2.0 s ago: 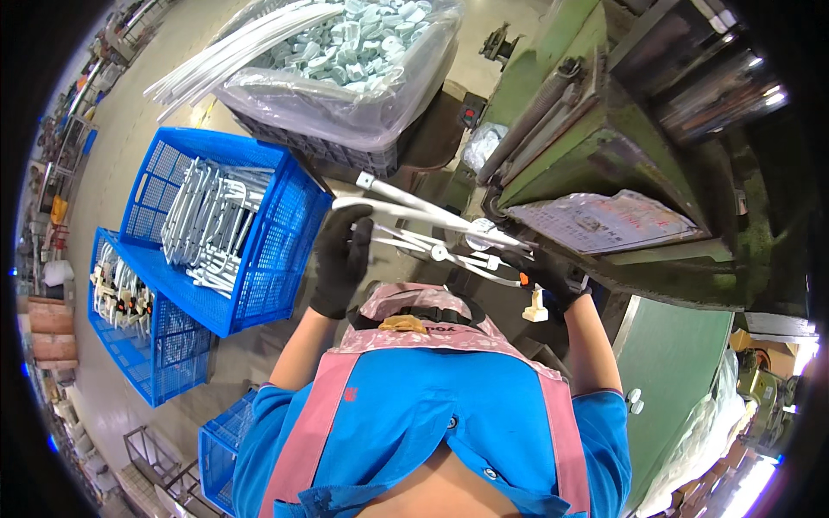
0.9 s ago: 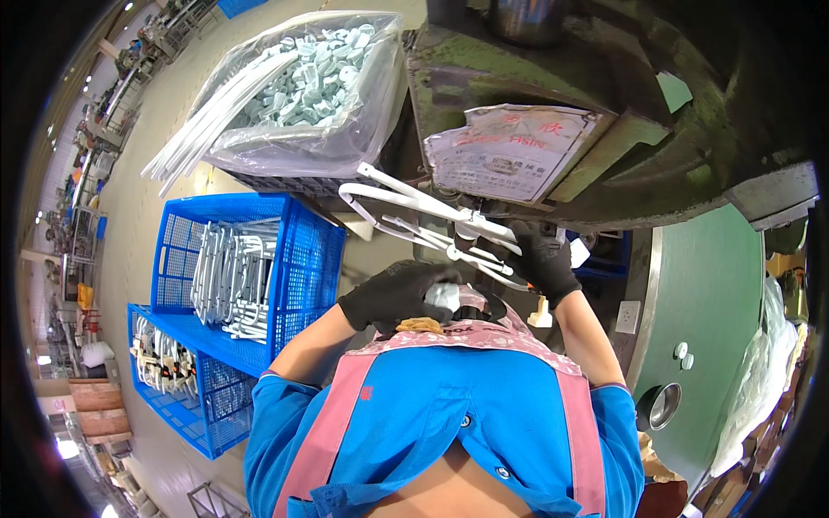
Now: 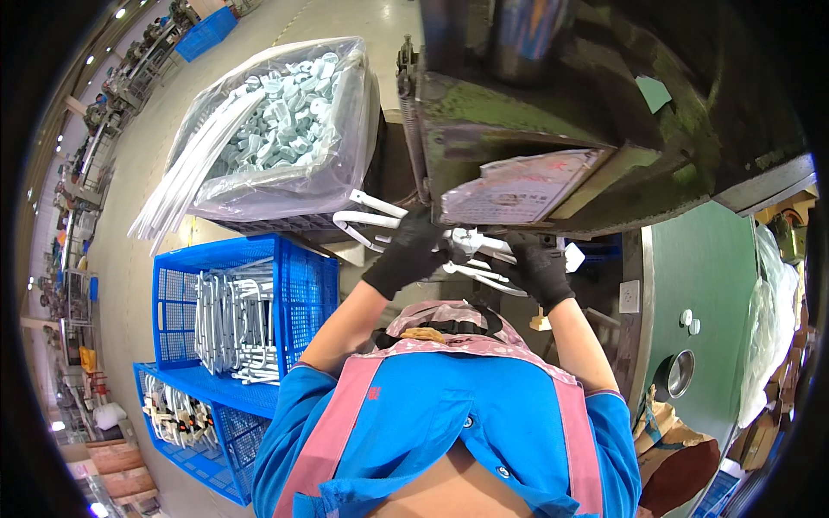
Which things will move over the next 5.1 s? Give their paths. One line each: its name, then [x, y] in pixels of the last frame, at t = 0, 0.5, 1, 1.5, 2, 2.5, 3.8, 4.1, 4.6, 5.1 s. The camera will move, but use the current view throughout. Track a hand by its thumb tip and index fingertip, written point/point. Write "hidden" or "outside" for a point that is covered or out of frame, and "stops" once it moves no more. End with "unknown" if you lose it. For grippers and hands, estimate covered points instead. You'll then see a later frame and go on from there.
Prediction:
white tubular folding frame: [460, 253] [456, 246] [455, 247] [462, 259] [500, 315] [515, 313] [502, 310] [507, 313] [523, 313] [544, 337]
long white tube: hidden hidden hidden hidden hidden hidden hidden [220, 166] [234, 225] [474, 299]
small round pale plastic joint cap: [466, 240] [477, 240] [477, 241] [485, 254] [535, 342] [550, 333] [553, 334] [548, 333] [546, 315] [556, 326]
left hand: [451, 245]/[450, 214] [362, 188]/[370, 195] [363, 187]/[374, 191] [352, 194]/[366, 196] [459, 225]/[454, 232] [464, 228]/[462, 224] [206, 187]/[200, 180] [217, 193]/[214, 195] [254, 243]/[248, 203] [487, 308]/[486, 292]
right hand: [495, 262]/[507, 245] [503, 256]/[508, 235] [504, 259]/[510, 237] [510, 277]/[529, 258] [525, 360]/[538, 339] [544, 354]/[551, 331] [540, 340]/[552, 326] [538, 340]/[550, 328] [536, 334]/[558, 296] [552, 363]/[561, 333]

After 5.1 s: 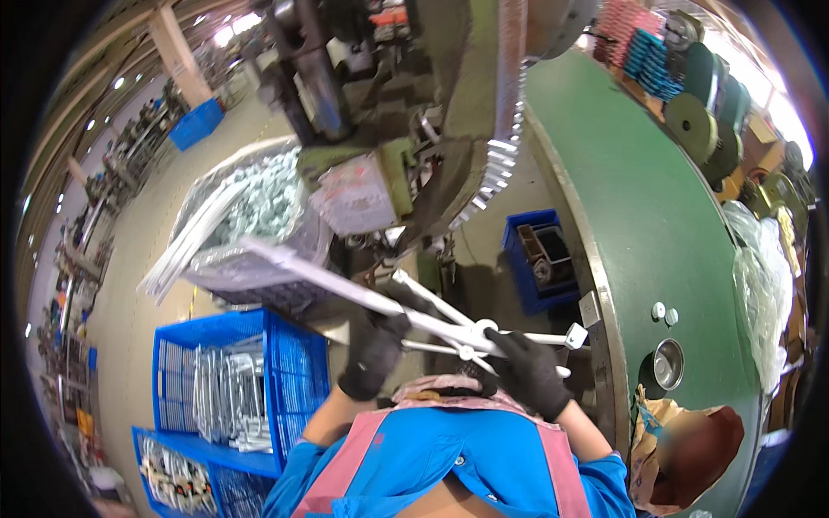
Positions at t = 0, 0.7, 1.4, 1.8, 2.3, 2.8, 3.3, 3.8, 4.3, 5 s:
white tubular folding frame: [477, 342] [466, 335] [485, 342] [492, 340] [488, 341] [485, 350] [449, 336] [466, 335] [463, 342] [446, 341]
long white tube: [402, 312] [489, 334] [501, 308] [459, 310] [463, 318] [485, 320] [501, 310] [510, 308] [508, 320] [476, 315]
small round pale plastic joint cap: [486, 330] [488, 329] [494, 341] [504, 340] [499, 340] [496, 349] [492, 348] [486, 346] [481, 354] [468, 355]
left hand: [410, 315]/[410, 304] [396, 308]/[401, 288] [388, 330]/[388, 311] [350, 338]/[349, 322] [343, 323]/[347, 306] [375, 318]/[383, 300] [398, 297]/[403, 273] [398, 274]/[404, 264] [407, 283]/[413, 270] [401, 286]/[409, 259]
right hand: [493, 366]/[490, 334] [518, 356]/[517, 337] [586, 333]/[581, 329] [590, 316]/[584, 308] [587, 320]/[584, 312] [584, 337]/[579, 331] [452, 310]/[445, 286] [444, 294]/[436, 276] [446, 296]/[436, 277] [460, 361]/[474, 301]

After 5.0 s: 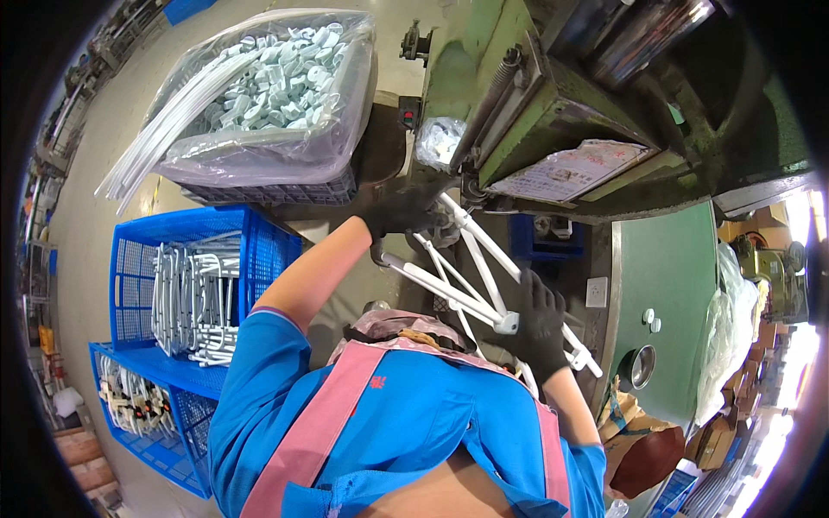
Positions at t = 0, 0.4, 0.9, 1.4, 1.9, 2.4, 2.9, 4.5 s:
white tubular folding frame: [486, 300] [486, 299] [485, 300] [492, 300] [446, 354] [390, 462] outside outside
long white tube: [525, 282] [518, 295] [517, 295] [531, 291] [446, 338] [378, 430] outside outside
small round pale plastic joint cap: [506, 322] [518, 323] [518, 326] [532, 326] [467, 351] [402, 448] outside hidden
left hand: [445, 225]/[459, 195] [432, 211]/[457, 189] [429, 208]/[459, 188] [437, 200]/[460, 177] [417, 375]/[417, 333] [429, 475]/[409, 469] outside outside
right hand: [494, 324]/[528, 269] [519, 336]/[537, 299] [521, 337]/[535, 302] [530, 339]/[547, 302] [474, 356]/[459, 329] [418, 441]/[400, 433] outside outside

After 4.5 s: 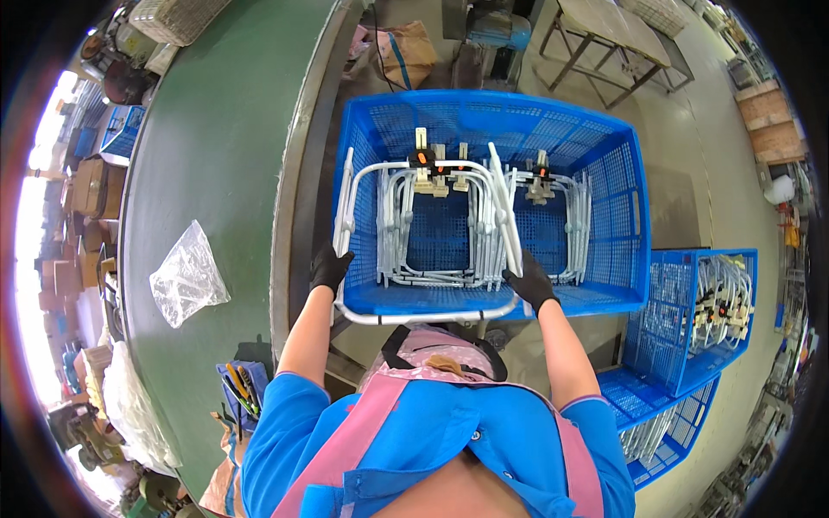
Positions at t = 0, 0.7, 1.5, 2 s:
white tubular folding frame: [425, 240] [478, 227] [478, 227] hidden
long white tube: [505, 207] [532, 242] hidden hidden
left hand: [354, 257]/[333, 245] [510, 309]/[506, 296] [645, 348]/[643, 341] [692, 341]/[697, 339]
right hand: [507, 277]/[525, 257] [538, 417]/[540, 417] [602, 429]/[600, 430] [640, 398]/[636, 408]

